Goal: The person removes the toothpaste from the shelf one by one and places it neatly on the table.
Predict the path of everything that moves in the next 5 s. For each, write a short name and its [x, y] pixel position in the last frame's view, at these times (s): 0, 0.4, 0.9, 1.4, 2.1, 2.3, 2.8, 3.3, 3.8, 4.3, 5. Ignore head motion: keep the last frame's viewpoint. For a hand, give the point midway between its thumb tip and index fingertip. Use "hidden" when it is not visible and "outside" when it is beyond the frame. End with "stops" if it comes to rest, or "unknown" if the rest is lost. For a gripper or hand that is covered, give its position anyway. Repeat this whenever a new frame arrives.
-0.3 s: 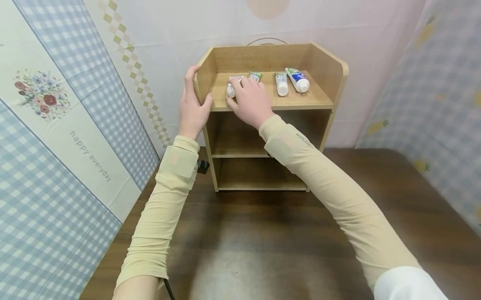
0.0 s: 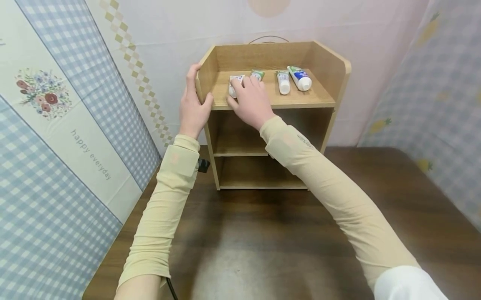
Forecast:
white toothpaste tube with blue lettering: [234, 86] [239, 86] [243, 90] [248, 93] [253, 110] [258, 115] [277, 134] [303, 150] [350, 149] [374, 161] [363, 179]
right hand: [231, 90] [241, 87] [249, 97] [254, 106] [263, 121] [269, 124] [292, 144] [318, 160] [364, 157] [387, 166] [372, 178]

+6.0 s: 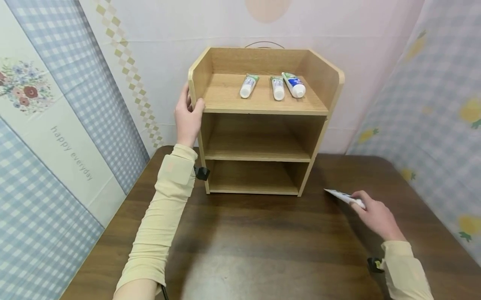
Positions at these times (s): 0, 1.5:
white toothpaste tube with blue lettering: [345, 197] [332, 195]
right hand: [352, 200] [334, 195]

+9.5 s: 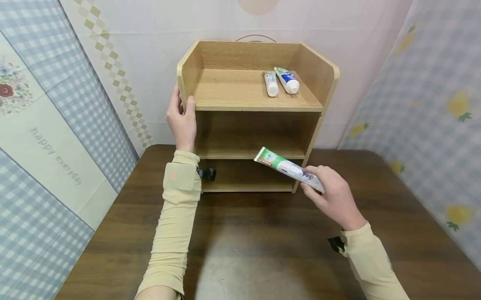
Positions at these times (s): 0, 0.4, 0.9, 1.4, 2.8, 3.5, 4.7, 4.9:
green and white toothpaste tube: [289, 169] [319, 168] [342, 168] [348, 179] [352, 200] [353, 198] stops
right hand: [305, 178] [335, 178] [359, 179] [362, 185] [356, 206] [354, 204] [353, 198] [353, 193]

